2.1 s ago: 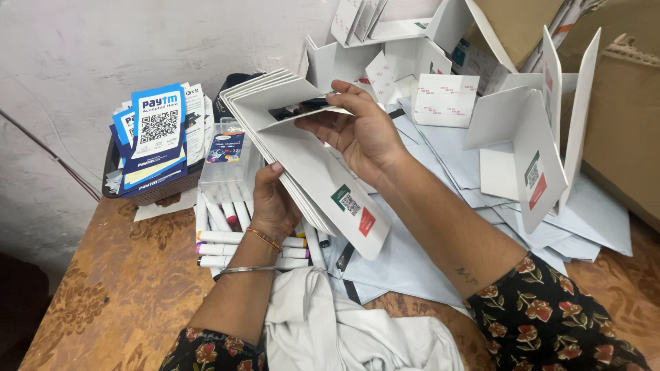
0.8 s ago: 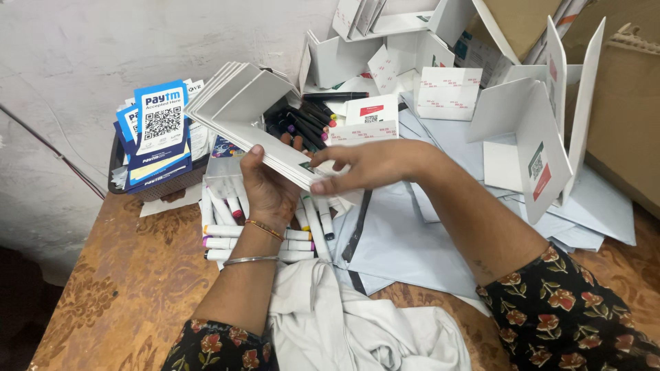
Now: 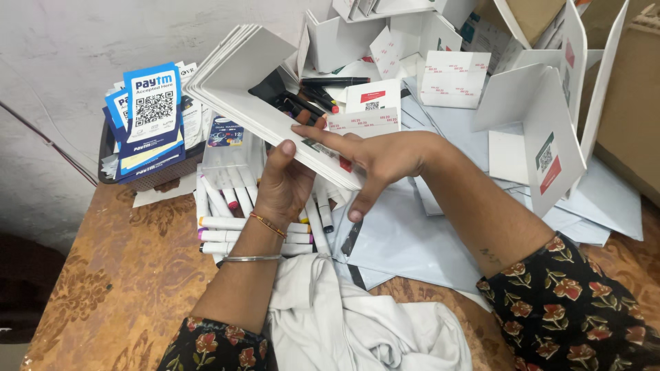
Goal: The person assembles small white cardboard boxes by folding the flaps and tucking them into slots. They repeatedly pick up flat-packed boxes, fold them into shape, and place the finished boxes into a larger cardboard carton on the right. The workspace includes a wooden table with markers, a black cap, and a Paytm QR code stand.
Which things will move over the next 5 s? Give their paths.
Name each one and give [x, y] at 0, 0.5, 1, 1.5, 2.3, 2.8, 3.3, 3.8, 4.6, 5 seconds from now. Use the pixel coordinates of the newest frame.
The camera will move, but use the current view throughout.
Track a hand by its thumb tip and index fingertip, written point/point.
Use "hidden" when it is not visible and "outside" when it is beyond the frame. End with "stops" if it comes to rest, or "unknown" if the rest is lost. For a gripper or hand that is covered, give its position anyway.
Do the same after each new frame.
stack of white folded QR stands: [273, 115] [322, 103] [503, 104] outside outside outside outside hidden hidden hidden
white folded QR stand: [369, 111] [369, 111] [369, 111] [369, 111] [369, 111] [369, 111] [369, 111] [369, 111] [356, 112] [352, 118]
left hand: [292, 140]/[307, 114] [325, 136]/[306, 100] [426, 90]/[397, 85] outside outside outside outside outside [351, 157]/[319, 118] [354, 166]/[305, 114]
right hand: [360, 220]/[304, 125] [379, 180]/[347, 113] [588, 208]/[556, 101] outside outside outside outside outside [352, 159]/[355, 104] [358, 166]/[359, 104]

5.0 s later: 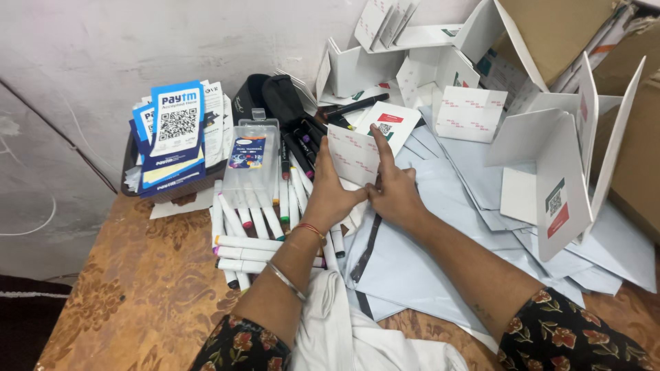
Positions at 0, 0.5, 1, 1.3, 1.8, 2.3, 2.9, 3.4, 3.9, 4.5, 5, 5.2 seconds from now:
white folded QR stand: [369, 144] [385, 169] [350, 152] [336, 145] [348, 163] [341, 160] [337, 165] [336, 166] [319, 171] [321, 167] [309, 161] [311, 158]
white folded QR stand: [469, 114] [469, 114] [469, 114] [469, 114] [476, 109] [432, 124] [381, 155] [356, 147] [332, 166] [328, 162] [314, 160] [316, 158]
left hand: [368, 191]/[321, 136] [338, 180]/[329, 141] [325, 141]/[298, 131] [324, 145]/[352, 140] [302, 148]/[346, 145] [301, 146]/[341, 142] [307, 143]/[353, 145] [301, 144]/[344, 136] [291, 155]/[341, 141] [283, 147]/[335, 139] [268, 149]/[317, 140] [271, 148]/[318, 142]
right hand: [372, 192]/[377, 129] [364, 192]/[358, 134] [363, 194]/[371, 150] [330, 195]/[346, 151] [439, 110]/[485, 73] [440, 106]/[442, 95] [382, 125]/[392, 106] [372, 98]/[358, 102] [366, 101]/[332, 111] [327, 145]/[343, 141] [373, 245]/[343, 167] [369, 239]/[342, 166]

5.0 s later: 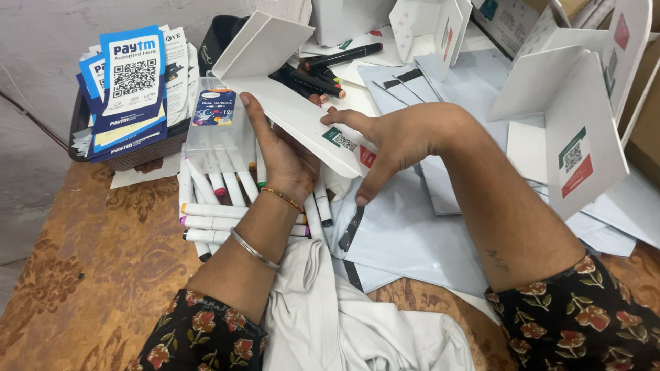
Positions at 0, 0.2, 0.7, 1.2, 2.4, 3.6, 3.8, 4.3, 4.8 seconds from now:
white folded QR stand: [289, 115] [290, 111] [287, 105] [338, 125] hidden outside outside outside outside
white folded QR stand: [294, 109] [295, 106] [293, 99] [348, 121] hidden outside outside outside outside
left hand: [239, 100]/[297, 92] [243, 99]/[299, 95] [247, 98]/[305, 99] [283, 100]/[273, 86] outside outside outside outside outside
right hand: [366, 207]/[328, 121] [361, 200]/[328, 119] [357, 189]/[316, 115] [359, 199]/[353, 123] outside outside outside outside outside

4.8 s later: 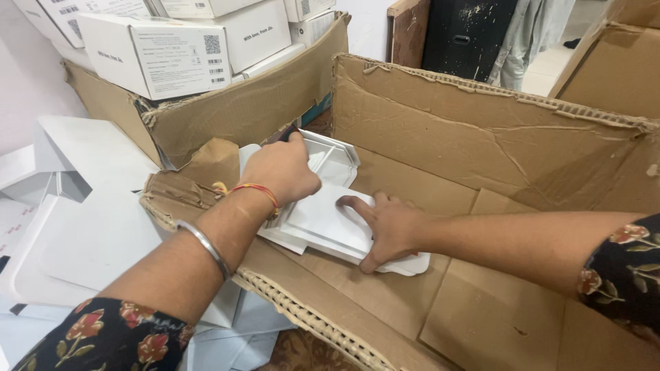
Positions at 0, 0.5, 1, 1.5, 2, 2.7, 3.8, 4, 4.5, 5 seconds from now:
stack of white folded QR stands: [325, 232] [408, 222] [417, 211] [396, 221] [396, 206] [406, 227] stops
white folded QR stand: [335, 216] [410, 214] [421, 201] [402, 211] [401, 201] [396, 190] [396, 190] hidden hidden hidden
white folded QR stand: [338, 213] [413, 212] [424, 199] [406, 208] [404, 198] [398, 187] [398, 187] hidden hidden hidden
small stack of white QR stands: [330, 160] [330, 160] [330, 160] [330, 160] [313, 185] [325, 177] [281, 105] [361, 149] [459, 188] [466, 189]
left hand: [307, 180]/[292, 142] [351, 174]/[341, 169] [346, 215]/[325, 210] [336, 208]/[333, 204] [322, 217]/[311, 202] [323, 230]/[310, 227] [281, 94]/[203, 51] [263, 83]/[220, 53] [329, 216]/[325, 204] [335, 232]/[325, 224]
right hand: [366, 274]/[339, 202] [448, 253]/[406, 181] [446, 248]/[419, 177] [387, 251]/[378, 183] [388, 231]/[386, 170] [347, 139]/[377, 125] [295, 17]/[286, 10] [347, 54]/[328, 42] [436, 138]/[421, 118] [588, 147]/[603, 136]

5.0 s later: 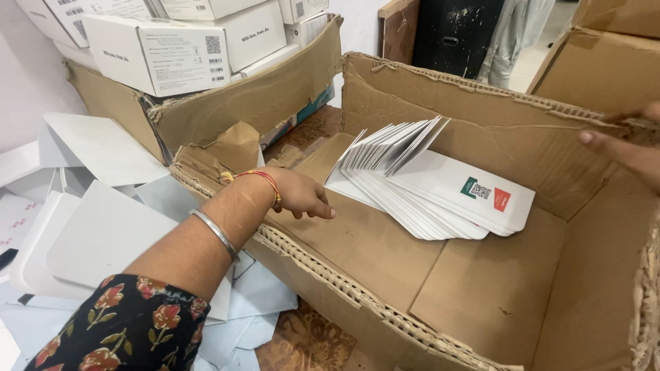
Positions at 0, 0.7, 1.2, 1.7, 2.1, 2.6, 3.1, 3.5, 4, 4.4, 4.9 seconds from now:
stack of white folded QR stands: [418, 206] [418, 206] [379, 189] [364, 184] [359, 186] [355, 174] [355, 153] [351, 174] [306, 202] [306, 202] hidden
small stack of white QR stands: [459, 183] [459, 183] [421, 182] [401, 181] [382, 180] [372, 169] [370, 144] [363, 162] [302, 205] [302, 205] hidden
large open cardboard carton: [433, 222] [381, 205] [389, 209] stops
left hand: [333, 219]/[323, 212] [285, 196]/[271, 180] [321, 187]/[304, 170] [324, 195]/[308, 149] [312, 188]/[307, 166] [301, 186]/[296, 154] [294, 171]/[293, 134] [293, 168]/[299, 160] [180, 197]/[179, 139] outside outside
right hand: [574, 146]/[590, 136] [498, 158]/[490, 130] [407, 213]/[407, 155] [366, 220]/[377, 151] [370, 214]/[352, 156] [350, 214]/[319, 204] [355, 177]/[329, 166] [352, 179]/[327, 163] [250, 207]/[218, 164] outside outside

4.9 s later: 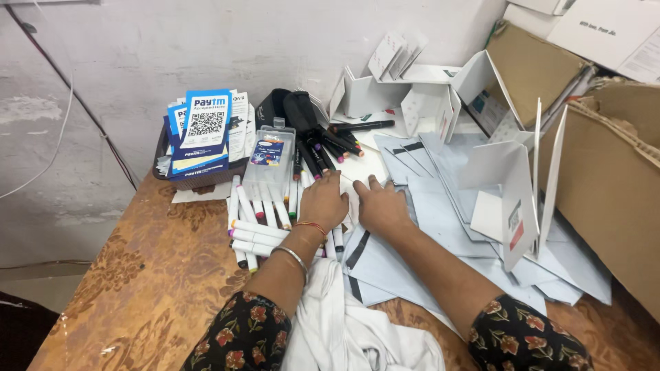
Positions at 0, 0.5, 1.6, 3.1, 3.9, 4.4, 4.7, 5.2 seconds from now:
white folded QR stand: [363, 170] [363, 170] [360, 168] [368, 165] [326, 154] [326, 154] [325, 152] [330, 156]
white folded QR stand: [366, 96] [366, 96] [366, 96] [366, 96] [361, 98] [396, 107] [421, 116] [397, 164]
pale blue plastic mailer envelopes: [433, 237] [433, 237] [425, 230] [413, 236] stops
left hand: [345, 194]/[336, 169] [358, 192]/[349, 165] [357, 192]/[350, 168] [358, 163]/[360, 160] [312, 156]/[319, 157] [314, 155]/[316, 156] [313, 156]/[316, 155] [315, 157]/[321, 158]
right hand: [362, 201]/[355, 180] [366, 192]/[371, 179] [376, 182]/[390, 162] [386, 118]/[377, 109] [365, 119]/[362, 78] [407, 111]/[421, 95] [444, 78]/[456, 72] [392, 159]/[401, 148]

